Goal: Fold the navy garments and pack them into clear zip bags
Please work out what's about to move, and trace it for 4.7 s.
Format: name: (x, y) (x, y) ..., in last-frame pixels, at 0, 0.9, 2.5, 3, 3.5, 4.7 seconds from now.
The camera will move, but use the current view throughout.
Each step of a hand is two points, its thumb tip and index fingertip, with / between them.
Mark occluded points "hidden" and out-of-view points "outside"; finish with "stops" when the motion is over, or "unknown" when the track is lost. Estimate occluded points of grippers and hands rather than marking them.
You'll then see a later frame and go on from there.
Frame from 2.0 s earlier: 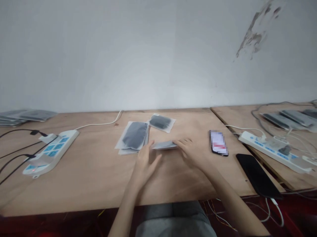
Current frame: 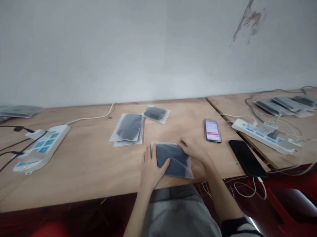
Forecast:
clear zip bag packed with navy garment: (172, 160) hidden (124, 124) stops
clear zip bag with white label: (157, 114) (157, 114) (174, 158) (170, 155) (170, 155) (162, 150)
dark navy garment: (156, 113) (156, 113) (171, 158) (168, 154) (168, 154) (161, 150)
left hand: (166, 158)/(154, 143) (154, 163)/(155, 154) (167, 156)/(161, 149) (158, 156)/(154, 152) (166, 159)/(163, 154) (157, 156)/(156, 151)

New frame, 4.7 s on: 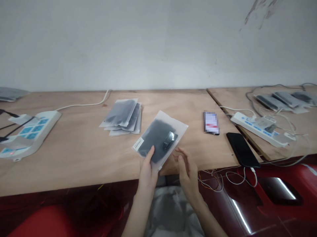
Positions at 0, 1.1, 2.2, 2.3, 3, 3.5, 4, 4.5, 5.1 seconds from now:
clear zip bag with white label: (160, 140) (156, 140) (136, 152) stops
dark navy garment: (158, 140) (174, 146) (191, 150) (193, 147) (174, 146) (176, 145) (160, 142) (162, 146) (169, 150)
left hand: (154, 146)/(153, 141) (137, 144)/(135, 140) (191, 168)/(184, 144) (193, 161)/(186, 141) (169, 159)/(169, 144) (181, 160)/(175, 141) (133, 133)/(134, 135) (134, 158)/(124, 145) (128, 143)/(130, 138)
right hand: (180, 157)/(176, 149) (182, 142)/(182, 141) (198, 142)/(202, 136) (196, 137)/(200, 132) (181, 161)/(180, 149) (187, 150)/(184, 149) (175, 156)/(172, 146) (194, 160)/(190, 150) (211, 140)/(207, 138)

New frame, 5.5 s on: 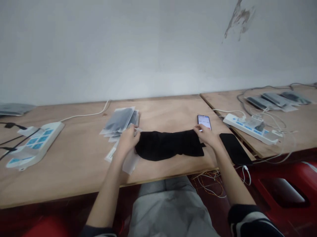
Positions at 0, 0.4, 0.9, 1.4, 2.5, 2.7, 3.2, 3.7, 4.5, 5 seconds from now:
clear zip bag with white label: (129, 158) (129, 158) (129, 158) (129, 158) (129, 158) (129, 158) (129, 158) (129, 158) (132, 150) (136, 159)
dark navy garment: (167, 144) (169, 144) (171, 146) (170, 147) (163, 155) (165, 153) (168, 147) (169, 153) (170, 150) (182, 156)
left hand: (140, 131)/(140, 129) (174, 150)/(174, 139) (182, 151)/(177, 140) (184, 135)/(184, 137) (167, 141)/(179, 141) (171, 136)/(176, 140) (159, 137)/(164, 141) (163, 148)/(169, 141) (152, 155)/(148, 145) (143, 171)/(144, 167)
right hand: (195, 128)/(194, 129) (182, 148)/(178, 140) (202, 145)/(208, 144) (193, 141)/(195, 138) (176, 152)/(179, 152) (182, 149)/(183, 148) (180, 159)/(171, 150) (177, 159)/(170, 152) (175, 148)/(174, 146) (186, 147)/(179, 146)

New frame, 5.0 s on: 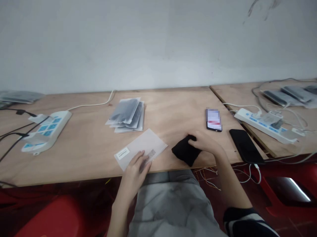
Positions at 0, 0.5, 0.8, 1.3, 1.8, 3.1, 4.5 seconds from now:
clear zip bag with white label: (141, 151) (141, 151) (140, 150) (174, 131) (174, 124) (169, 125) (170, 123)
dark navy garment: (187, 150) (188, 153) (187, 153) (191, 158) (181, 148) (179, 148) (175, 141)
left hand: (148, 162)/(148, 159) (151, 161)/(151, 155) (142, 164)/(144, 164) (169, 142)/(175, 140) (164, 143)/(178, 133) (164, 144)/(177, 135) (162, 141)/(167, 139)
right hand: (191, 141)/(184, 140) (193, 146)/(187, 144) (192, 147)/(186, 143) (199, 150)/(192, 147) (185, 141)/(176, 135) (182, 141)/(180, 137) (184, 130)/(184, 127)

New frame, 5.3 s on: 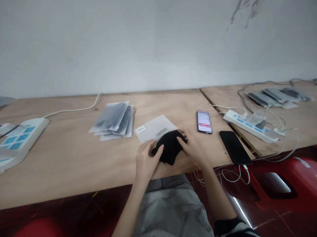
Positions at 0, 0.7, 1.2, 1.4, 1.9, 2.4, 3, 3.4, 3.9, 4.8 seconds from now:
dark navy garment: (169, 146) (168, 147) (167, 147) (166, 146) (166, 145) (173, 149) (177, 153) (171, 156) (171, 153) (178, 145)
left hand: (161, 146)/(157, 141) (155, 144)/(156, 140) (149, 147)/(151, 142) (146, 150)/(151, 139) (149, 150)/(154, 145) (166, 152)/(164, 150) (173, 153)/(171, 147) (166, 153)/(167, 149) (159, 139)/(156, 137) (153, 143)/(159, 139)
right hand: (179, 138)/(177, 130) (172, 138)/(167, 134) (180, 141)/(174, 134) (178, 160)/(167, 147) (172, 158)/(165, 145) (177, 142)/(174, 133) (189, 146)/(181, 130) (177, 155)/(173, 139) (175, 150)/(177, 140) (180, 144)/(185, 137)

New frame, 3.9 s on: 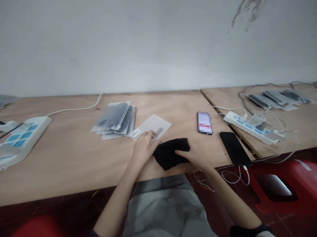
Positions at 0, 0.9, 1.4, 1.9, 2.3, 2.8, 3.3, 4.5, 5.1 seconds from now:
clear zip bag with white label: (152, 129) (153, 128) (160, 125) (156, 130) (158, 133) (156, 134) (154, 134) (160, 136) (160, 137)
dark navy garment: (171, 153) (178, 145) (176, 141) (171, 144) (169, 139) (161, 137) hidden (159, 137) (158, 137)
left hand: (160, 139)/(156, 137) (154, 143)/(160, 138) (158, 145)/(165, 130) (157, 147)/(164, 129) (161, 151)/(170, 132) (158, 151)/(166, 133) (156, 151)/(165, 133) (152, 149)/(156, 140) (155, 151)/(164, 141)
right hand: (176, 150)/(177, 140) (181, 144)/(185, 137) (178, 140)/(183, 134) (170, 143)/(172, 137) (168, 139)/(168, 134) (165, 137)/(162, 136) unknown

